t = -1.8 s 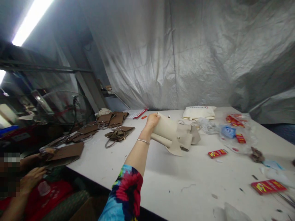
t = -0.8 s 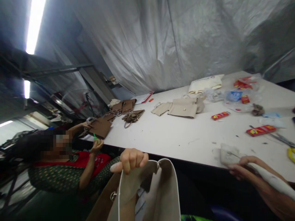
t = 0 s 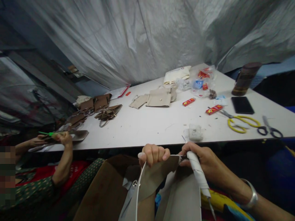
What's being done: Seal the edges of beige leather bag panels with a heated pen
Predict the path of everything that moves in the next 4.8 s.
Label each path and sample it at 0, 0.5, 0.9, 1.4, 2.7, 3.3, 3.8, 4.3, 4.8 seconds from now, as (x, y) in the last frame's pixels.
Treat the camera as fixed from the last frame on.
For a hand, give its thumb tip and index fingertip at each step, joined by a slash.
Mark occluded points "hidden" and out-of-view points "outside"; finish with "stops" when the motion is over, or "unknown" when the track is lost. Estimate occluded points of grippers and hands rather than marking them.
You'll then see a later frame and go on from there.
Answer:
beige leather bag: (170, 187) (175, 189) (179, 191) (186, 183) (188, 184) (189, 185) (192, 188) (190, 179) (188, 180)
white heated pen: (198, 173) (213, 166) (204, 172) (225, 161) (224, 138) (210, 149) (203, 148) (226, 139) (217, 137)
left hand: (138, 151)/(151, 166) (146, 153)/(161, 147) (187, 172)/(184, 159) (186, 165)/(183, 166) (192, 163)/(192, 164) (196, 164)/(196, 165) (198, 170)/(197, 170) (190, 163)/(190, 164) (190, 163)/(190, 163)
right hand: (180, 162)/(183, 160) (185, 161)/(192, 157) (183, 162)/(188, 162) (206, 148)/(202, 148) (205, 132)/(207, 135) (197, 150)/(199, 156) (192, 149)/(199, 158) (208, 134)/(209, 137) (203, 133)/(203, 135)

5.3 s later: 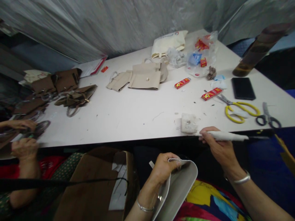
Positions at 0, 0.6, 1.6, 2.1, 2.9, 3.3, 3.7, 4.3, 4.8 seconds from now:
beige leather bag: (176, 188) (176, 190) (175, 193) (154, 201) (147, 176) (145, 167) (145, 169) (145, 166) (147, 166)
white heated pen: (225, 136) (200, 146) (213, 168) (223, 173) (228, 183) (211, 183) (179, 180) (169, 168) (170, 165)
left hand: (182, 163)/(181, 163) (183, 166)/(182, 165) (182, 167)/(182, 167) (155, 153)/(154, 152) unknown
right hand: (202, 132)/(200, 135) (185, 150)/(188, 155) (194, 159)/(189, 155) (203, 157)/(198, 154) (205, 165)/(200, 158) (192, 168)/(189, 163) (169, 173)/(168, 166) (170, 160)/(160, 160) (174, 159)/(161, 156)

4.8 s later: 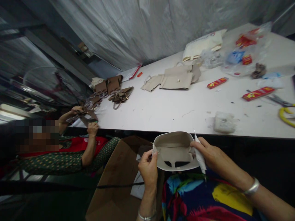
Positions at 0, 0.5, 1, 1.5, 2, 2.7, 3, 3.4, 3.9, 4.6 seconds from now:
beige leather bag: (176, 152) (174, 151) (173, 155) (175, 163) (179, 174) (181, 159) (194, 156) (209, 164) (207, 160) (207, 164)
white heated pen: (200, 156) (205, 152) (210, 158) (227, 171) (224, 165) (224, 155) (273, 140) (272, 137) (258, 136) (254, 139)
left hand: (155, 151)/(154, 151) (153, 151)/(151, 153) (153, 157)/(149, 156) (158, 154)/(161, 145) (189, 156)/(196, 144) (194, 134)/(191, 135) (202, 134)/(198, 136) (215, 147)/(214, 148) (213, 141)/(211, 142) (217, 145)/(214, 146)
right hand: (204, 151)/(190, 146) (193, 147)/(197, 143) (192, 148)/(197, 147) (200, 155)/(203, 158) (198, 151)/(200, 152) (208, 141)/(210, 138) (242, 126)/(239, 127) (240, 126)/(240, 128) (233, 126)/(234, 127) (225, 134)/(225, 141)

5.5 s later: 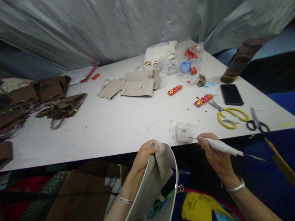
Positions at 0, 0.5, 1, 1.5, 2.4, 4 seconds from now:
beige leather bag: (156, 182) (173, 188) (180, 194) (181, 196) (183, 203) hidden
white heated pen: (221, 147) (209, 147) (216, 146) (207, 145) (203, 176) hidden
left hand: (161, 146)/(158, 147) (174, 154)/(171, 154) (181, 161)/(178, 161) (182, 161)/(179, 159) (177, 161)/(176, 163) (180, 218)/(182, 202)
right hand: (198, 138)/(198, 140) (191, 140)/(192, 141) (193, 145)/(194, 153) (187, 146)/(190, 155) (182, 163)/(183, 164) unknown

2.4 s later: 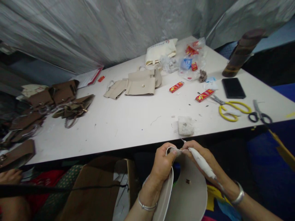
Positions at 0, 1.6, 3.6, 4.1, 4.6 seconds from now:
beige leather bag: (141, 83) (141, 83) hidden (92, 119) outside
left hand: (178, 151)/(177, 153) (177, 189)/(180, 179) unknown

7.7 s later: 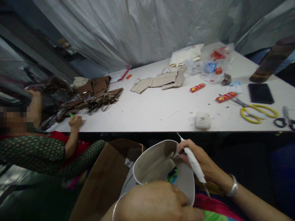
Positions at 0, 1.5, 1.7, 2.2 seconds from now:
white heated pen: (194, 163) (244, 135) (241, 130) (226, 127)
beige leather bag: (164, 169) (189, 154) (202, 157) (197, 155)
right hand: (181, 155)/(180, 153) (222, 124)/(222, 125) (219, 122)/(218, 123) (211, 121)/(210, 122)

